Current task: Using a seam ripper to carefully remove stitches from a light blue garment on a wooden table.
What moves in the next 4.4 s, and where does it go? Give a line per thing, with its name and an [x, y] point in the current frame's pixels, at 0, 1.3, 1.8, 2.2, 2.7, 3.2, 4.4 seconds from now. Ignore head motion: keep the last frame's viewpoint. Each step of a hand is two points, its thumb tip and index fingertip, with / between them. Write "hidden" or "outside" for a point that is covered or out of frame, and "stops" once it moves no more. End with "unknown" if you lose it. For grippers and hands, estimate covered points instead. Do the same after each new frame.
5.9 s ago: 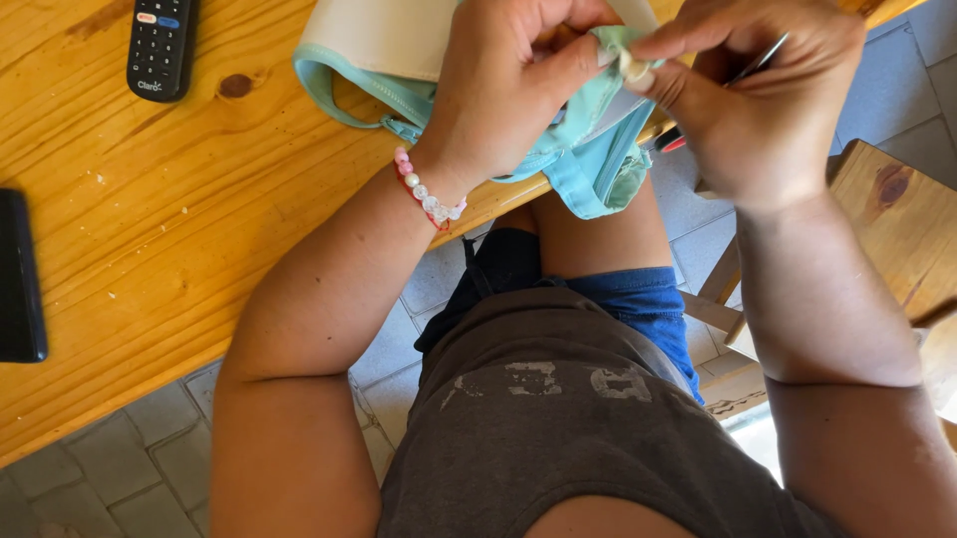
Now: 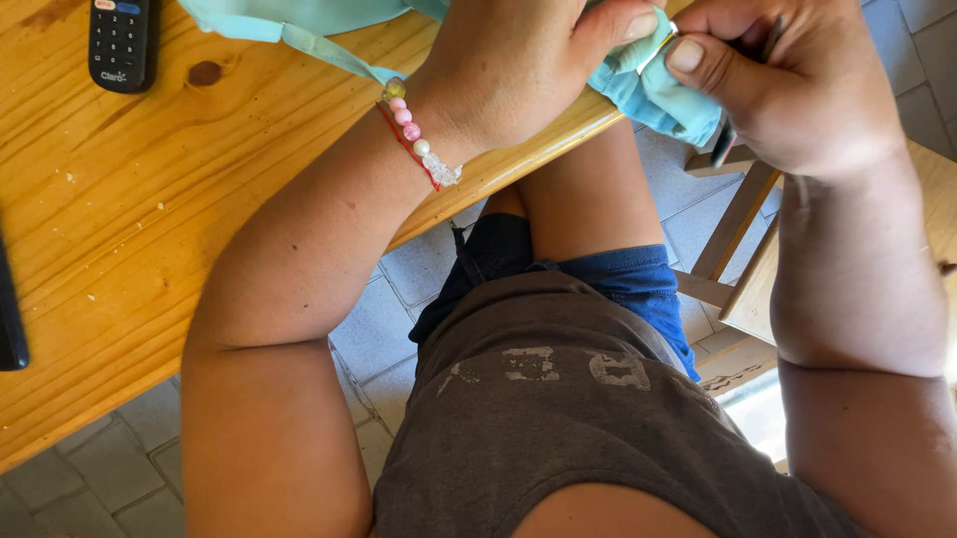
light blue garment: [628, 72] [622, 74] [612, 67] [600, 62] [603, 59] [602, 64] [564, 65]
scissors with red and gray handles: [743, 102] [730, 96] [735, 54] [722, 74] [734, 71] [730, 82] [703, 102]
right hand: [666, 45]/[693, 95] [682, 65]/[653, 96] [622, 65]/outside [639, 52]/outside [668, 20]/[694, 67] [663, 18]/[719, 73] [634, 37]/[631, 78]

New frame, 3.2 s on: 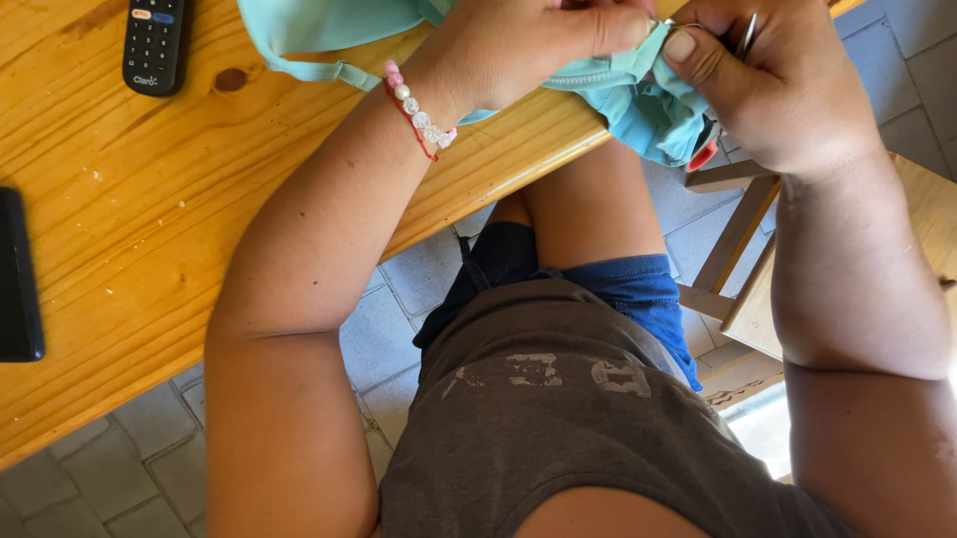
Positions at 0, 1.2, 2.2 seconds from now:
light blue garment: [606, 78] [570, 79] [570, 74]
scissors with red and gray handles: [725, 96] [700, 115] [695, 113]
left hand: [644, 19]/[602, 37] [620, 42]/[619, 61] [631, 38]/[614, 52]
right hand: [662, 36]/[715, 87] [635, 54]/[633, 92] [617, 48]/[648, 95]

